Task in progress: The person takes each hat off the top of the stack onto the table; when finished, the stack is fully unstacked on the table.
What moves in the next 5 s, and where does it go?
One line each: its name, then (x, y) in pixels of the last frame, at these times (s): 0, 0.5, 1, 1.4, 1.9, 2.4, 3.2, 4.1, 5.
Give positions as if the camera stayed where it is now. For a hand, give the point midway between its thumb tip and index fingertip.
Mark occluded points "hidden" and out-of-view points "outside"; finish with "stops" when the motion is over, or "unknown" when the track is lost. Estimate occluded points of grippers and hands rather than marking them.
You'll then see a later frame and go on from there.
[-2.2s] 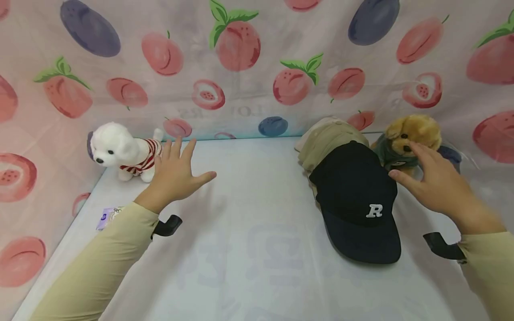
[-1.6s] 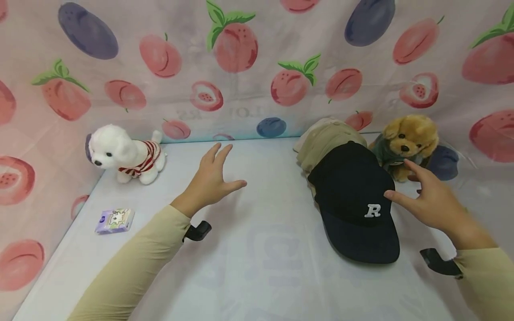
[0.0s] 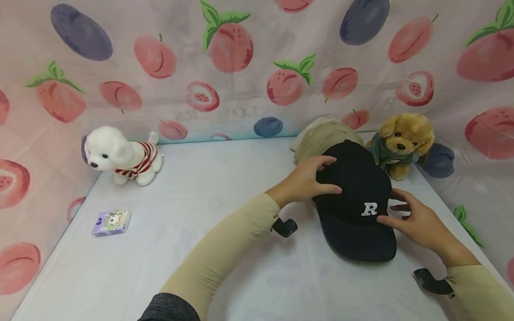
navy cap with white R: (355, 200) (355, 200) (355, 201) (355, 201) (355, 202) (345, 202) (327, 197) (275, 178) (234, 174)
left hand: (338, 174) (342, 175) (345, 176) (348, 177) (348, 177) (338, 175) (313, 161) (267, 142) (221, 136)
right hand: (383, 202) (382, 208) (382, 206) (382, 205) (382, 203) (372, 199) (356, 189) (309, 194) (266, 194)

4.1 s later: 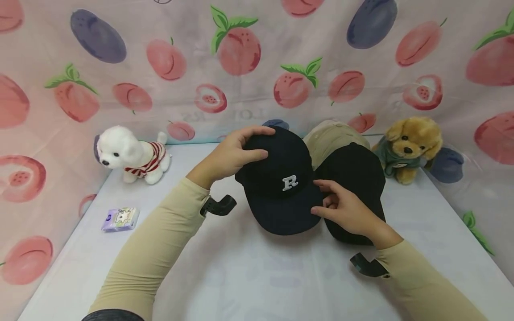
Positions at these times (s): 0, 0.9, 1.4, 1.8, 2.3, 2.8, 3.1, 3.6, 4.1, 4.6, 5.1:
navy cap with white R: (280, 179) (239, 174) (222, 165) (213, 160) (206, 159) (202, 157) (199, 156) (198, 155) (196, 154) stops
left hand: (273, 143) (228, 136) (213, 129) (206, 125) (198, 125) (193, 124) (192, 123) (191, 122) (187, 122) (185, 124) (184, 126)
right hand: (314, 196) (270, 195) (250, 187) (240, 180) (233, 175) (226, 176) (222, 176) (220, 174) (216, 175) stops

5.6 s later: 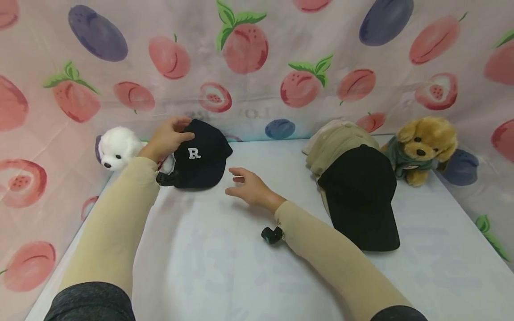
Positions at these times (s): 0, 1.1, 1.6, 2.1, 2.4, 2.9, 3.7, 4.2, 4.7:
left hand: (194, 128) (250, 152) (283, 167) (315, 175) (327, 178) (335, 174) (340, 166) (341, 166) (348, 169)
right hand: (229, 179) (310, 191) (338, 201) (368, 205) (385, 204) (388, 206) stops

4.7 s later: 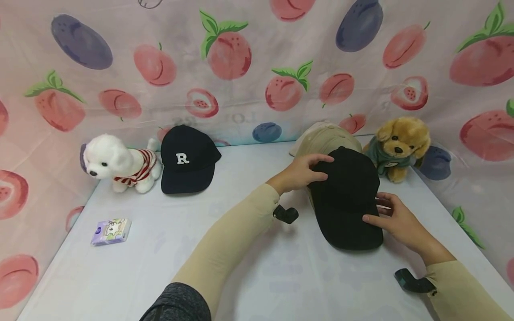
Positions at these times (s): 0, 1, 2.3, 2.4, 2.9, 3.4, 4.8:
plain black cap: (346, 198) (332, 200) (283, 189) (278, 187) (263, 184) (253, 174) (245, 160)
left hand: (332, 168) (312, 169) (262, 157) (257, 156) (241, 153) (232, 146) (226, 134)
right hand: (370, 204) (360, 202) (312, 197) (308, 195) (291, 190) (278, 179) (263, 165)

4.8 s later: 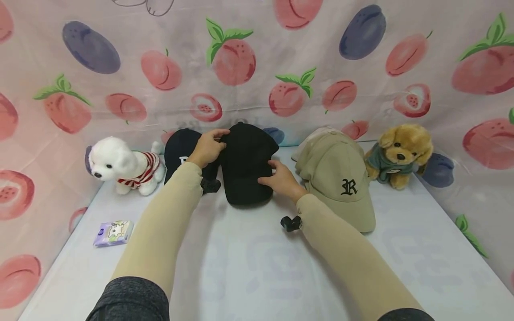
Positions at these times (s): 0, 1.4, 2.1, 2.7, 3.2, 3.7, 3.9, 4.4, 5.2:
plain black cap: (247, 164) (250, 161) (248, 160) (241, 162) (237, 162) stops
left hand: (229, 138) (236, 140) (231, 140) (227, 143) (228, 145) (230, 143) (231, 141) (254, 144) (298, 158)
right hand: (265, 169) (267, 168) (270, 168) (258, 173) (252, 174) (256, 173) (261, 172) (286, 174) (346, 183)

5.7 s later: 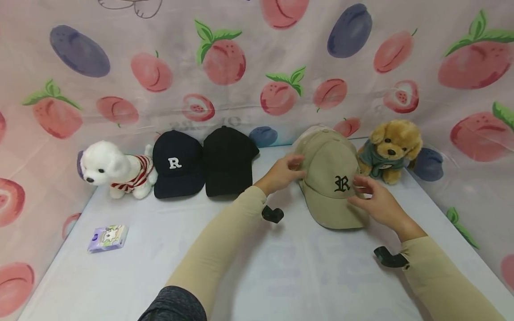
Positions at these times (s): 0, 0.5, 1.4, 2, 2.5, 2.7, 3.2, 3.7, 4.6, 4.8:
khaki cap with black gothic R: (333, 180) (335, 183) (337, 190) (339, 195) (327, 197) (319, 200) (293, 205) (265, 210) (218, 218) (208, 217)
left hand: (307, 165) (309, 166) (319, 171) (321, 173) (307, 174) (297, 176) (271, 177) (248, 180) (202, 183) (191, 182)
right hand: (351, 186) (354, 192) (356, 192) (359, 192) (348, 196) (340, 197) (316, 203) (292, 211) (246, 218) (237, 219)

